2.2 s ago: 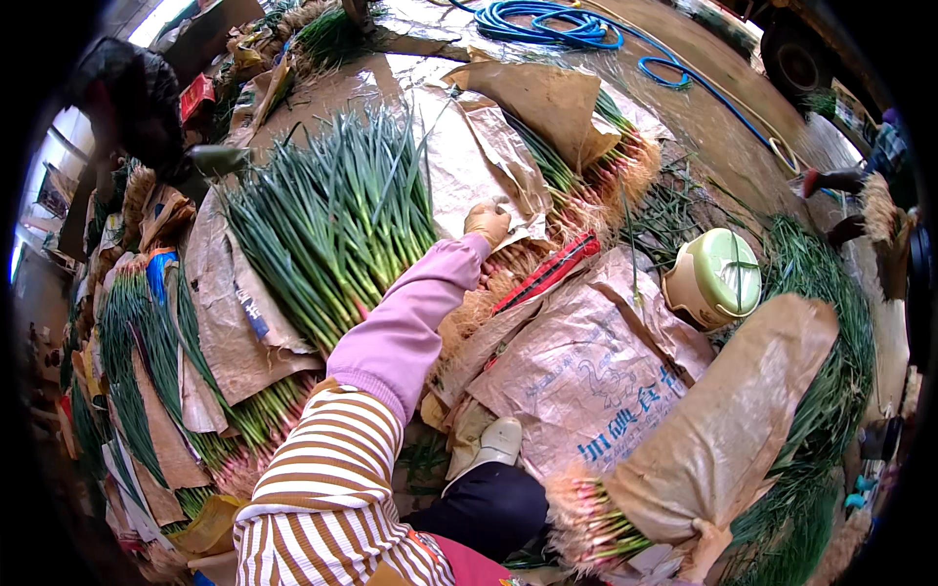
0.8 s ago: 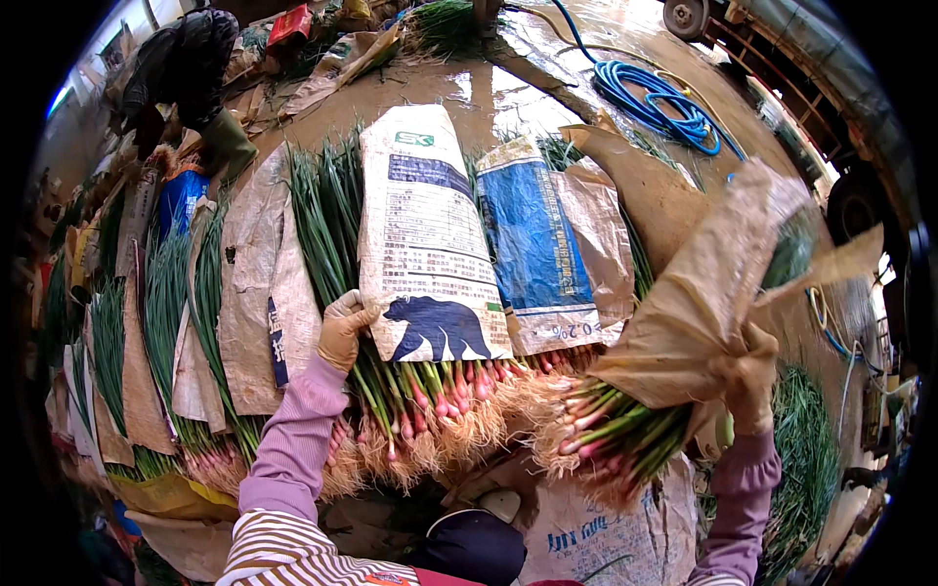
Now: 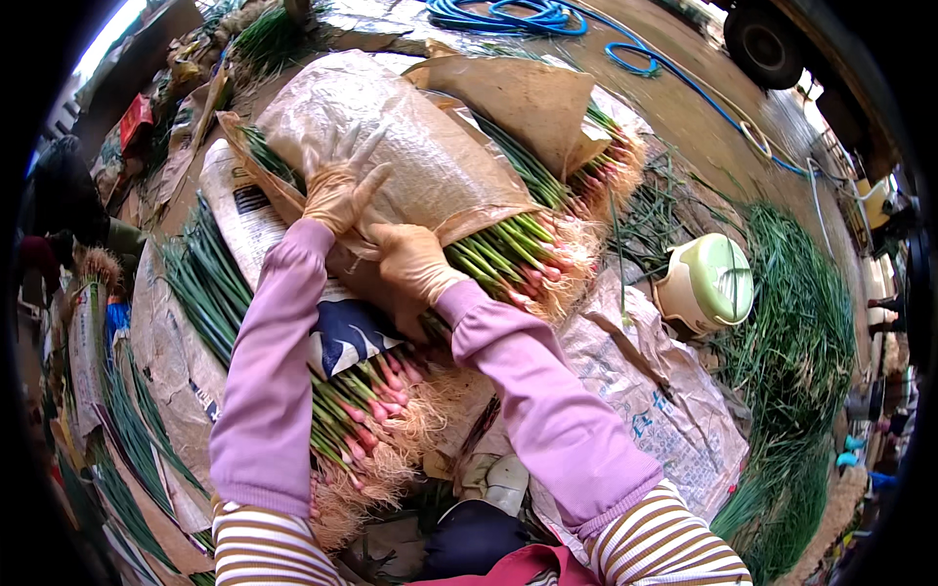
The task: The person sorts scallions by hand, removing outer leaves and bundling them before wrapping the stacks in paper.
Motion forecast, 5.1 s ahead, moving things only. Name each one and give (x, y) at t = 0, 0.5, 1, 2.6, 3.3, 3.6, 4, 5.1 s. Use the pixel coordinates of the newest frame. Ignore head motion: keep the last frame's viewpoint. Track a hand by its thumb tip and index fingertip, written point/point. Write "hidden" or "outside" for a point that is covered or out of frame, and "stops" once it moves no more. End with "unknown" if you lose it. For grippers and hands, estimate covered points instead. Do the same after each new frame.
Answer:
scallion bundle wrapped in brown paper: (410, 183) (464, 198) (438, 186) (579, 477) stops
left hand: (387, 171)/(379, 132) (358, 190)/(356, 166) (375, 166)/(355, 152) (605, 545)/(613, 520) (602, 569)/(598, 567) outside outside outside
right hand: (384, 253)/(376, 242) (494, 275)/(506, 251) (608, 390)/(608, 377) outside outside outside outside outside

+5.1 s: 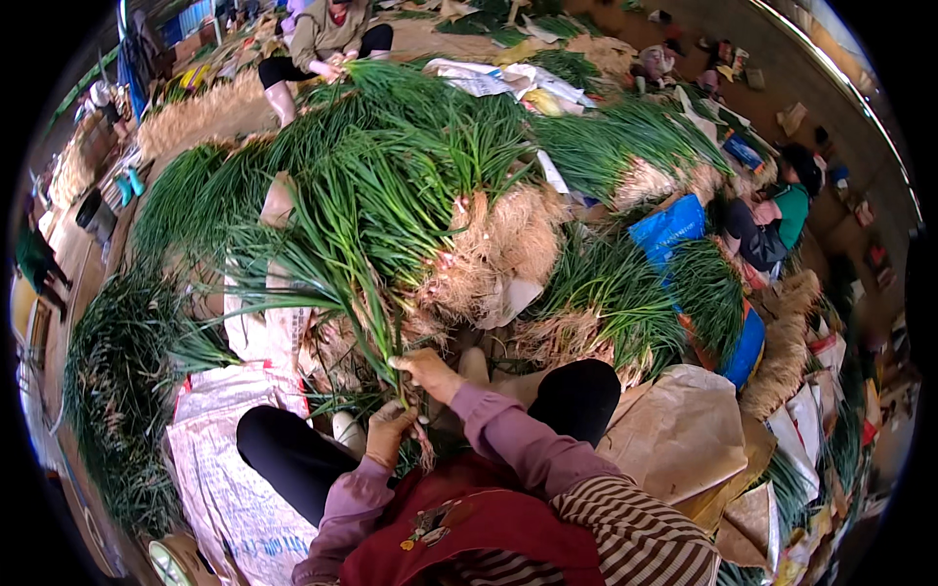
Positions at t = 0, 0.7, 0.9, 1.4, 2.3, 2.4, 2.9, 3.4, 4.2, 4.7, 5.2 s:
small bunch of scallions: (381, 337) (369, 352) (368, 359) (348, 355) (301, 355) (304, 351) (323, 357) (334, 360) (336, 360) (308, 365) (335, 363)
left hand: (411, 408)/(416, 406) (387, 403)/(389, 403) (383, 400)/(391, 406) (369, 383)/(376, 387) (327, 378)/(335, 373) (332, 375)/(338, 371) (360, 371)/(362, 371) (353, 377)/(362, 381) (362, 386)/(355, 387) (335, 378)/(337, 377) (358, 380)/(359, 377)
right hand: (395, 360)/(401, 374) (378, 379)/(390, 385) (379, 384)/(387, 389) (452, 431)/(455, 428) (376, 315)/(382, 310) (375, 276)/(384, 275) (368, 356)/(380, 362) (366, 352)/(365, 360) (354, 350)/(354, 353) (355, 296)/(368, 295) (365, 363)/(374, 377)

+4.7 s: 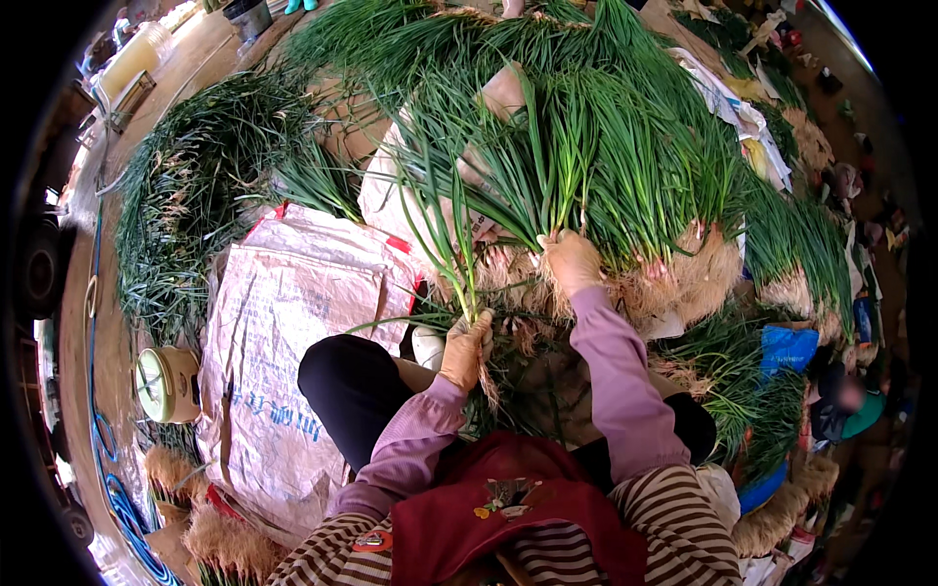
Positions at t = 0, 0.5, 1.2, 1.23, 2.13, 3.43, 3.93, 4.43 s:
small bunch of scallions: (463, 286) (495, 300) (496, 306) (495, 306) (471, 299) (492, 305) (502, 317) (509, 313)
left hand: (489, 318)/(490, 316) (511, 333)/(512, 330) (515, 345)/(507, 339) (515, 347)/(508, 340) (501, 331)/(494, 325) (517, 336)/(518, 328) (521, 355)/(527, 356) (524, 352)/(524, 348)
right hand: (549, 241)/(558, 247) (530, 321)/(526, 338) (532, 299)/(527, 302) (533, 301)/(528, 304) (506, 300)/(507, 305) (522, 350)/(526, 351) (526, 323)/(519, 322) (530, 331)/(528, 328)

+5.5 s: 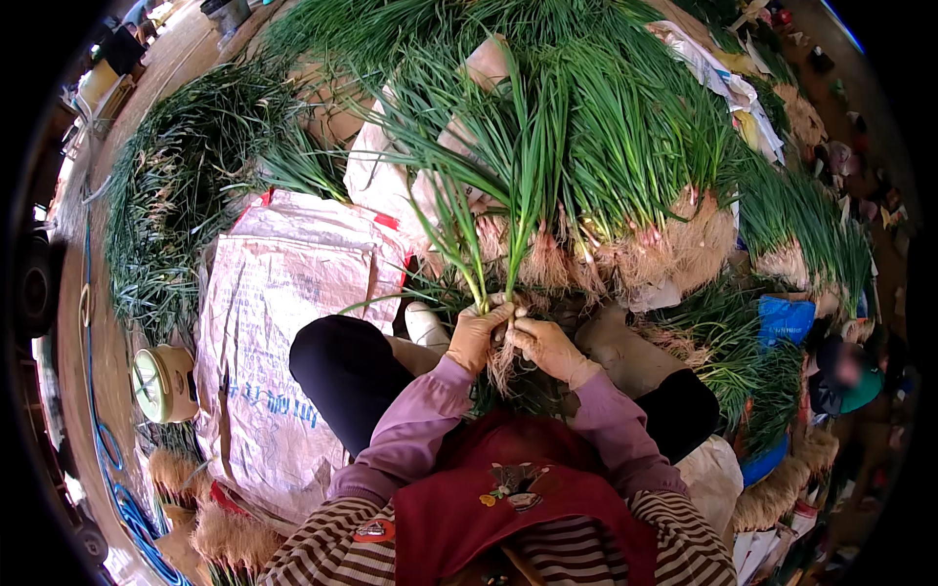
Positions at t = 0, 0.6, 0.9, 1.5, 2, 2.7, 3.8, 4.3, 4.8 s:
small bunch of scallions: (488, 275) (498, 287) (497, 286) (471, 276) (479, 282) (480, 277) (471, 282) (474, 280) (449, 280)
left hand: (508, 305)/(513, 299) (516, 317)/(525, 323) (514, 321)/(521, 328) (501, 305)/(509, 304) (507, 309)/(508, 318) (507, 303)/(508, 301) (500, 304)/(501, 300) (501, 306)/(501, 318) (478, 294)/(483, 305)
right hand: (515, 324)/(513, 328) (548, 287)/(537, 300) (521, 306)/(516, 311) (554, 207)/(561, 210) (515, 298)/(524, 301) (521, 307)/(529, 311) (541, 243)/(535, 242) (502, 281)/(504, 284) (524, 282)/(524, 284)

